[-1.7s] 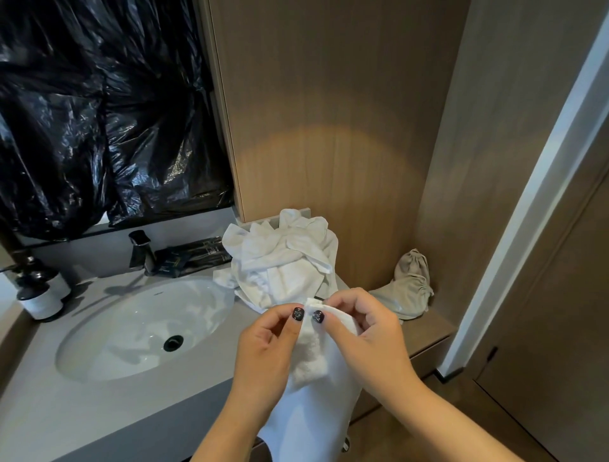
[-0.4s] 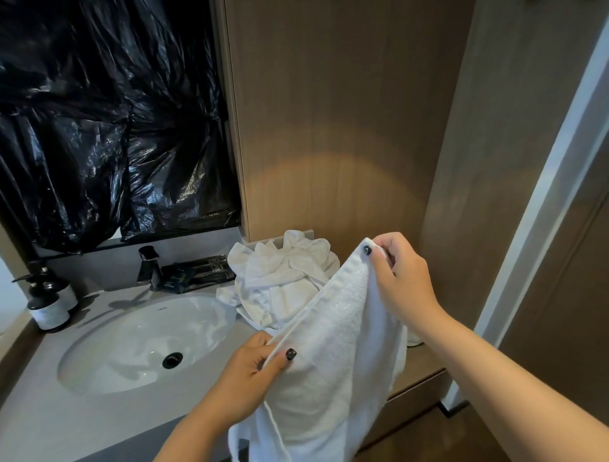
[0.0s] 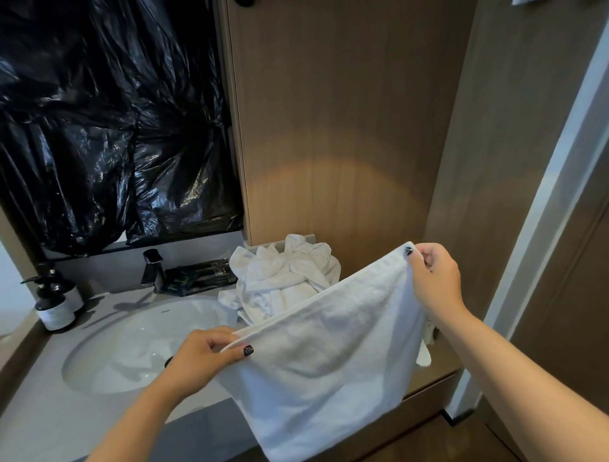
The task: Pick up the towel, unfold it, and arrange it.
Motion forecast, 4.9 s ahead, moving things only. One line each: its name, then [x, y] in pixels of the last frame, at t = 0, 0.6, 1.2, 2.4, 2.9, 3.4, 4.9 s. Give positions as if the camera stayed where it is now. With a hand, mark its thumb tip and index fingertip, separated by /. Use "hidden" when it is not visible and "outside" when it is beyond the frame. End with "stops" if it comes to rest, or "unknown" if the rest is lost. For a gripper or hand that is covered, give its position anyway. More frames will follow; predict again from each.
white towel: [324, 352] [334, 363] [294, 328] [281, 298] [296, 295] [293, 302] [302, 300]
left hand: [251, 349]/[252, 354] [264, 323]/[250, 308] [216, 283]/[213, 289] [263, 275]/[258, 259] [264, 276]/[254, 264] [319, 271]/[315, 253] [324, 256]/[324, 242]
right hand: [410, 247]/[408, 252] [435, 276]/[435, 280] [376, 274]/[374, 266] [278, 271]/[281, 255] [336, 267]/[335, 257] [333, 281]/[332, 283] [341, 261]/[339, 246]

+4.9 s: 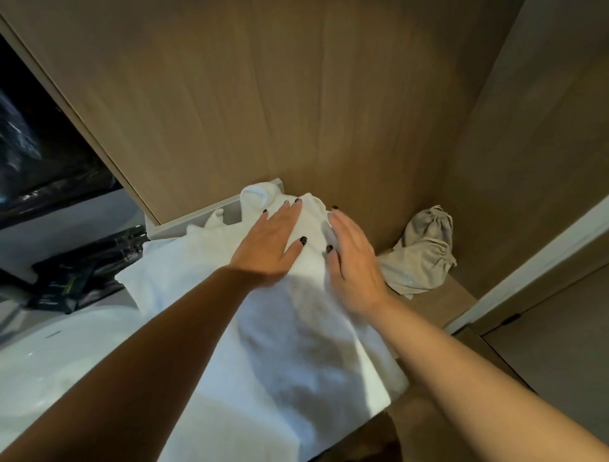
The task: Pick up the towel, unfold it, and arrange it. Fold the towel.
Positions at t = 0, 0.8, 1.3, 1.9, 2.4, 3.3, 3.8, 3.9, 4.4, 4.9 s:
white towel: [266, 338] [268, 339] [268, 338] [254, 346] [236, 378] [186, 438] outside outside outside [234, 443]
left hand: [301, 237]/[298, 202] [223, 414]/[179, 396] outside outside outside outside outside outside [51, 426]/[56, 442] [133, 381]/[133, 399]
right hand: [334, 250]/[330, 217] [258, 370]/[232, 332] [300, 446]/[241, 435] [318, 438]/[284, 397] outside/[312, 441] [379, 440]/[372, 454] outside outside [346, 386]/[340, 385] [327, 379]/[326, 368]

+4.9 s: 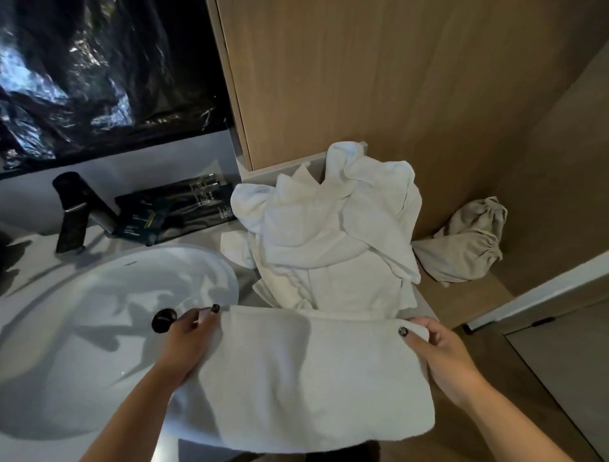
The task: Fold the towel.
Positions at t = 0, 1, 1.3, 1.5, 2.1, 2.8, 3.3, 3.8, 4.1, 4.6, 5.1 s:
white towel: [309, 376] [281, 400] outside [249, 461] [263, 396] [269, 392] [268, 401] [264, 400] [267, 404] [267, 410] [276, 399]
left hand: [215, 311]/[216, 326] [141, 334]/[143, 353] [78, 395]/[75, 420] [107, 378]/[95, 388] [196, 371]/[195, 336] [206, 391]/[200, 340] [165, 430]/[147, 385] [164, 436]/[151, 383] [167, 434]/[148, 386] outside/[205, 409] outside/[235, 429]
right hand: [400, 334]/[398, 326] [419, 348]/[425, 351] [409, 411]/[419, 418] [396, 385]/[405, 391] [328, 360]/[312, 322] [302, 397]/[321, 345] outside/[201, 410] outside/[282, 417] outside/[352, 421] outside/[382, 428] outside/[303, 426]

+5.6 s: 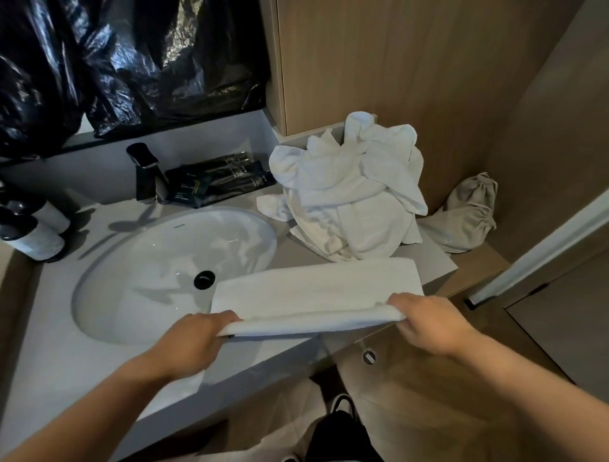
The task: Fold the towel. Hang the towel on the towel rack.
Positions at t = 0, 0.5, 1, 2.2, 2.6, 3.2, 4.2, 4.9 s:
white towel: [314, 300] [318, 289] [321, 288] [320, 288] [321, 289] [322, 295] [502, 290] outside
left hand: [228, 328]/[244, 328] [222, 280]/[209, 281] [227, 279]/[219, 276] [277, 285]/[270, 264] [282, 276]/[263, 273] [258, 295]/[238, 280] [547, 233]/[523, 213] unknown
right hand: [394, 318]/[388, 309] [410, 265]/[415, 275] [404, 261]/[414, 267] [360, 290]/[350, 261] [371, 282]/[364, 266] [384, 289]/[397, 294] [565, 252]/[549, 218] unknown

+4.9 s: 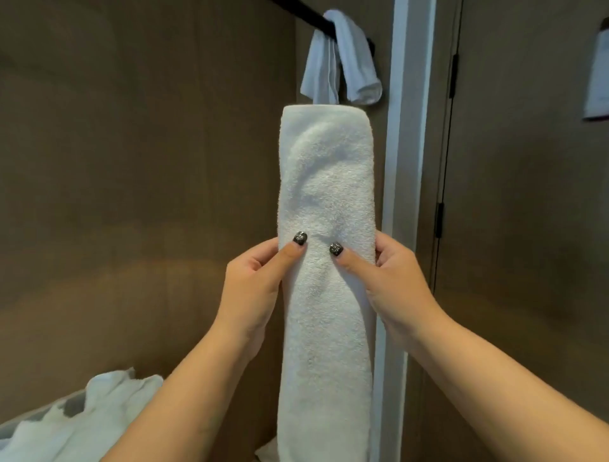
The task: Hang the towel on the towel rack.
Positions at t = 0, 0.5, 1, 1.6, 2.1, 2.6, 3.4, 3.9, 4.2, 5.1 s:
white towel: [326, 291] [325, 113] [317, 31] [300, 38] [305, 48] [308, 59] [312, 42] stops
left hand: [301, 242]/[313, 245] [314, 94]/[317, 92] [330, 81]/[318, 65] [319, 72]/[309, 54] [301, 52]/[300, 50] [292, 40]/[287, 31] [304, 65]/[294, 73] [319, 46]/[303, 49] [319, 68]/[302, 58] [327, 69]/[310, 79]
right hand: [335, 250]/[335, 234] [329, 61]/[327, 57] outside outside outside/[300, 2] [298, 30]/outside [335, 70]/[340, 40] [322, 92]/[317, 64] [331, 94]/[336, 91] [332, 75]/[325, 85]

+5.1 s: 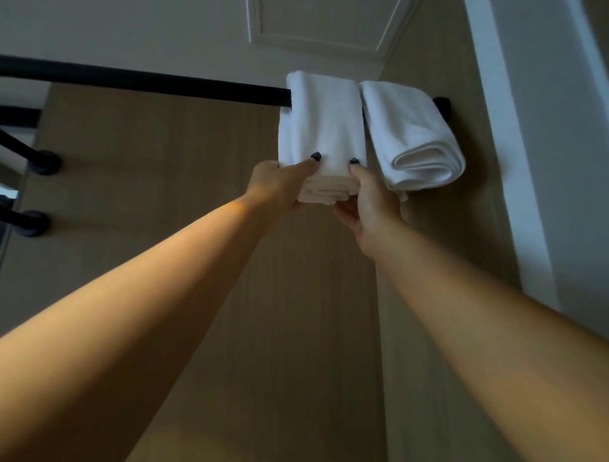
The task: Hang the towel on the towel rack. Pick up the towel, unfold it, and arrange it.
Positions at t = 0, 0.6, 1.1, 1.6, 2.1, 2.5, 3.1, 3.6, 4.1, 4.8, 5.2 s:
white towel: [324, 133] [324, 148] [324, 148] [324, 148] [324, 148] hidden hidden hidden hidden hidden hidden
left hand: [322, 155]/[308, 177] [255, 242]/[242, 226] [49, 443]/[121, 325] unknown
right hand: [346, 163]/[344, 180] [310, 256]/[340, 231] [201, 438]/[272, 324] unknown

